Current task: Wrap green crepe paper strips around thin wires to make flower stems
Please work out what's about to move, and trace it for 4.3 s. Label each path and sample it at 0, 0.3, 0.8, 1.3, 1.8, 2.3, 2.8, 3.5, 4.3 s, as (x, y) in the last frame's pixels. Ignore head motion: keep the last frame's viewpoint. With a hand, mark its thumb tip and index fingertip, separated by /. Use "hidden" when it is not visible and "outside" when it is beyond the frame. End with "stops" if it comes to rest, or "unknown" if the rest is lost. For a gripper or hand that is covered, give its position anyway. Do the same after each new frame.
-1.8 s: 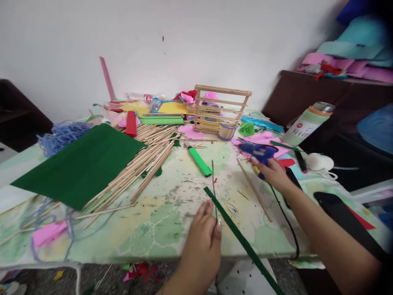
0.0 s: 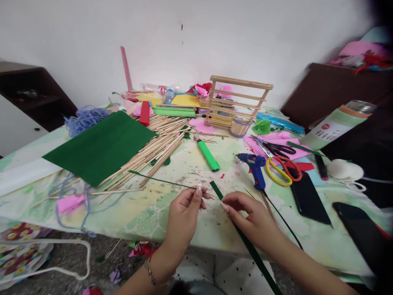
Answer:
thin wire partly wrapped in green paper: (192, 188) (195, 188) (210, 180) (204, 187) (197, 194) (197, 201) (198, 200) (196, 194) (196, 194)
dark green crepe paper strip: (247, 241) (247, 241) (247, 241) (237, 259) (233, 252) stops
left hand: (204, 186)/(207, 191) (206, 188)/(208, 194) (224, 222)/(227, 209) (229, 286)/(234, 237) (187, 196)/(190, 192) (181, 196)/(189, 199) (181, 195)/(189, 199) (180, 193)/(187, 193) (181, 192)/(185, 193)
right hand: (225, 207)/(222, 208) (229, 206)/(223, 211) (233, 192)/(231, 197) (235, 199)/(233, 204) (229, 197)/(224, 201) (235, 201)/(227, 205) (236, 199)/(233, 204) (239, 193)/(236, 195) (236, 194)/(236, 198)

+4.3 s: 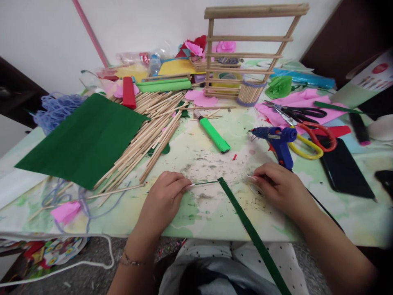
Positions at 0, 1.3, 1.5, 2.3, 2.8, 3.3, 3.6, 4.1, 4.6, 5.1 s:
dark green crepe paper strip: (254, 234) (254, 234) (254, 234) (254, 234) (254, 234) (266, 243) (266, 242) (265, 246) stops
right hand: (253, 177)/(254, 181) (253, 179)/(258, 185) (254, 181)/(259, 187) (252, 185)/(259, 192) (260, 181)/(260, 183) (252, 173)/(241, 167) (237, 184)/(230, 176) (231, 191)/(225, 183) (230, 192)/(222, 186) (231, 188)/(223, 184)

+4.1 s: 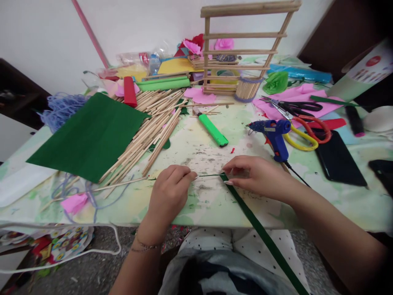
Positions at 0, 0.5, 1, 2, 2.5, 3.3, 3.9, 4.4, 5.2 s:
left hand: (188, 176)/(196, 175) (188, 176)/(196, 176) (188, 177)/(195, 176) (200, 186)/(208, 184) stops

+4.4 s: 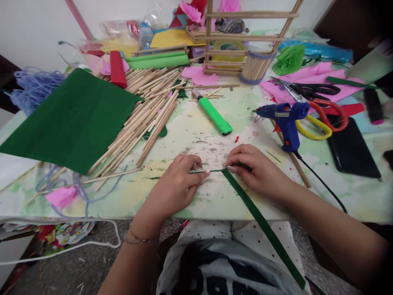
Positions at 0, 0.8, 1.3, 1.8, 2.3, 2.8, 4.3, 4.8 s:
right hand: (232, 166)/(225, 169) (234, 168)/(227, 169) (237, 172)/(227, 173) (233, 168)/(223, 168) (235, 171)/(226, 175) (235, 170)/(225, 172) (249, 162)/(247, 151) (242, 193)/(242, 186)

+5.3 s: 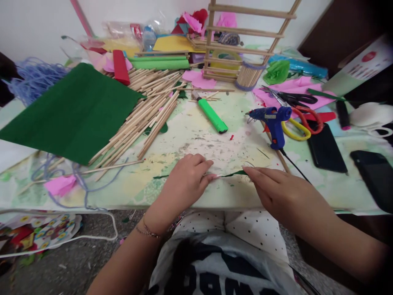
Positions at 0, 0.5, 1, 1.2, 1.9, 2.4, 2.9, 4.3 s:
thin wire partly wrapped in green paper: (218, 176) (218, 182) (221, 184) (223, 184) (224, 182) (223, 182) (225, 185) (221, 190)
dark green crepe paper strip: (241, 173) (238, 182) (237, 184) (242, 187) (236, 181) (234, 182) (235, 183) (248, 188)
left hand: (215, 175)/(214, 165) (215, 183)/(215, 181) (217, 188)/(222, 187) (219, 188)/(224, 186) (221, 184)/(221, 190) (221, 188)/(222, 185) (223, 189)/(222, 190) (222, 195)/(226, 189)
right hand: (258, 182)/(244, 170) (245, 187)/(238, 174) (247, 185)/(240, 182) (246, 184)/(237, 178) (239, 183)/(233, 180) (235, 183)/(230, 179) (238, 183)/(232, 186) (238, 192)/(233, 187)

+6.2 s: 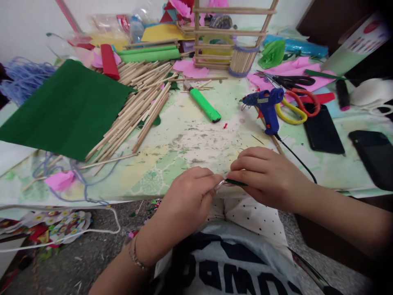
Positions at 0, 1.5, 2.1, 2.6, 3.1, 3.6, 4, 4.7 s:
thin wire partly wrapped in green paper: (221, 182) (208, 202) (239, 44) hidden hidden hidden hidden hidden
dark green crepe paper strip: (237, 183) (307, 184) (234, 162) (230, 88) outside outside outside outside
left hand: (215, 184)/(226, 184) (230, 184)/(232, 194) (252, 86)/(255, 77) unknown
right hand: (236, 178)/(226, 179) (312, 201)/(272, 162) (303, 108)/(280, 133) unknown

